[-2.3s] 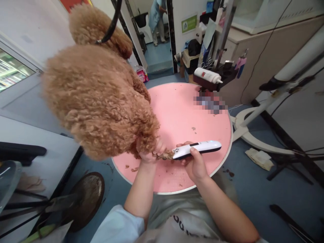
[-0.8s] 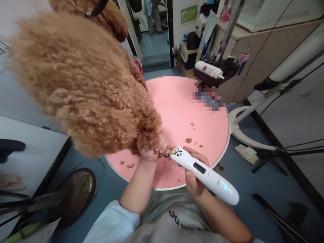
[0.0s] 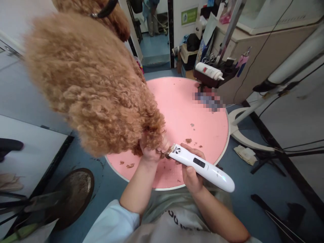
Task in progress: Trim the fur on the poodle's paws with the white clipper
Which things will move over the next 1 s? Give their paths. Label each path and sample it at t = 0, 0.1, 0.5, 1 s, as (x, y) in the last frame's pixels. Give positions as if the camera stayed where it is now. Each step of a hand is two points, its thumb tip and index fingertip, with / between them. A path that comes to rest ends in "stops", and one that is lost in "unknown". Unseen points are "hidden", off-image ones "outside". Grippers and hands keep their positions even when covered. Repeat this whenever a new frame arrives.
white electric clipper: (201, 167) (203, 169) (200, 183) (197, 197)
brown poodle: (95, 81) (96, 81) (99, 82) (106, 82)
left hand: (152, 132)/(160, 137) (151, 132)/(161, 136) (152, 128)/(160, 138) (151, 122)/(157, 138)
right hand: (190, 168)/(192, 153) (189, 170)/(192, 155) (179, 177)/(189, 160) (174, 181)/(185, 168)

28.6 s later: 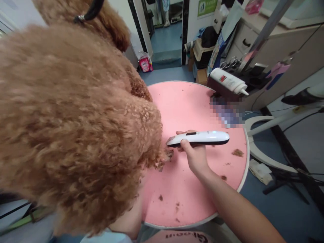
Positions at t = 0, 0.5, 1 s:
white electric clipper: (198, 139) (199, 145) (201, 132)
right hand: (179, 139)/(184, 136) (177, 150)/(185, 143) (196, 140)/(191, 128)

